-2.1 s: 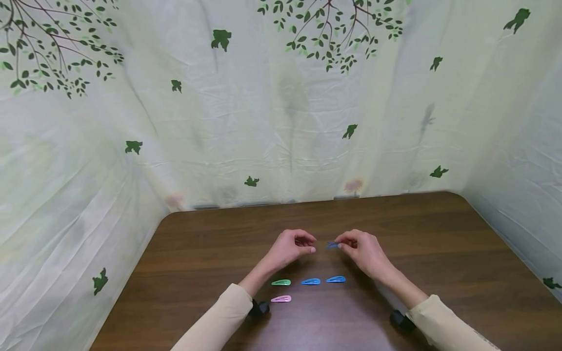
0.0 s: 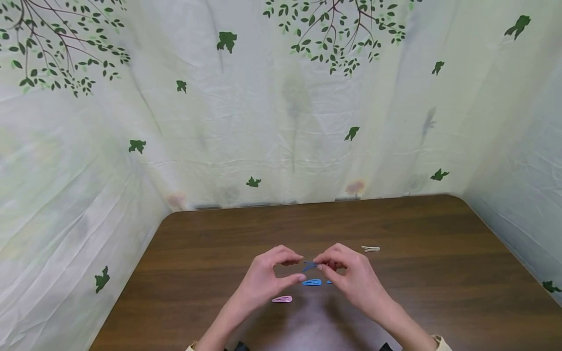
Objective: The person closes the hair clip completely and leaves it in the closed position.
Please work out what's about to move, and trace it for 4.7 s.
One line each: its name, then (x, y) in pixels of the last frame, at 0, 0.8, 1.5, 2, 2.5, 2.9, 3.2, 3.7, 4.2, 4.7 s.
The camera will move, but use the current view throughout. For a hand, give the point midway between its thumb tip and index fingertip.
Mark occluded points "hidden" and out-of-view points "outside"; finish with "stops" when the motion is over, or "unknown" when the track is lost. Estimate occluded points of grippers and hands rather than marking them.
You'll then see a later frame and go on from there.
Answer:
blue snap hair clip: (313, 266) (310, 264) (311, 273) (310, 267) (312, 268) (314, 274) (314, 280) (314, 288) (313, 291) (312, 293)
left hand: (296, 270) (298, 267) (299, 274) (298, 269) (295, 270) (298, 277) (297, 283) (298, 291) stops
right hand: (308, 267) (308, 265) (310, 272) (309, 265) (308, 269) (310, 277) (310, 281) (311, 291) stops

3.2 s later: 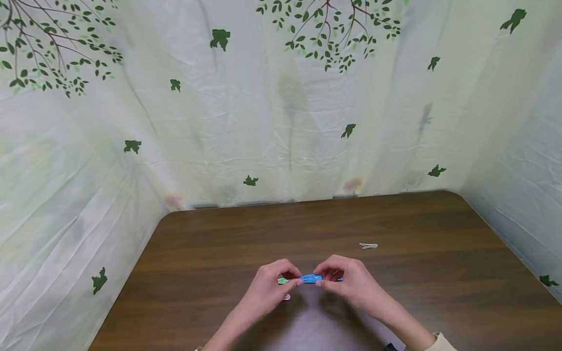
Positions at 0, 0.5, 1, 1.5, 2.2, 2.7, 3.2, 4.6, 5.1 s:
blue snap hair clip: (311, 278) (311, 286) (311, 289) (310, 291) stops
left hand: (294, 281) (295, 289) (295, 291) (295, 293) (295, 296) (297, 293) (303, 280) (316, 253) (319, 250)
right hand: (307, 280) (309, 289) (307, 291) (308, 293) (308, 294) (310, 290) (319, 282) (359, 252) (365, 245)

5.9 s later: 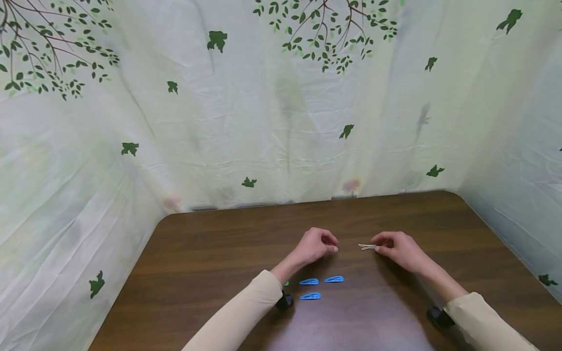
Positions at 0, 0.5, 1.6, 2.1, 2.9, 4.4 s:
white snap hair clip: (368, 247) (368, 246) (364, 244) (356, 243) (338, 242) (317, 257)
left hand: (329, 247) (330, 245) (328, 245) (323, 245) (312, 245) (286, 260)
right hand: (365, 245) (362, 247) (359, 246) (351, 244) (333, 243) (312, 259)

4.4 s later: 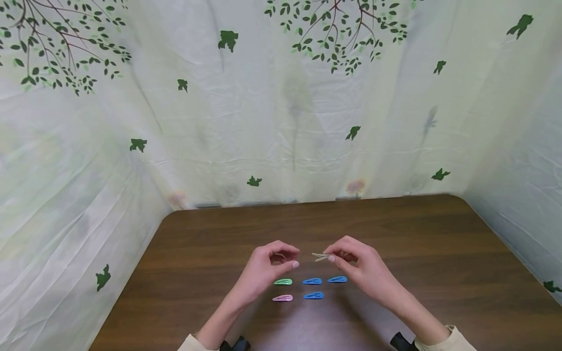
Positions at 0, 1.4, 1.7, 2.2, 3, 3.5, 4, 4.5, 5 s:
white snap hair clip: (323, 256) (314, 275) (314, 273) (316, 264) (319, 263) (326, 266) (333, 272) (339, 278) (341, 285)
left hand: (291, 259) (302, 278) (302, 276) (304, 268) (307, 267) (312, 270) (317, 274) (323, 280) (325, 287)
right hand: (318, 258) (311, 275) (312, 274) (313, 266) (318, 265) (323, 269) (329, 274) (335, 281) (338, 286)

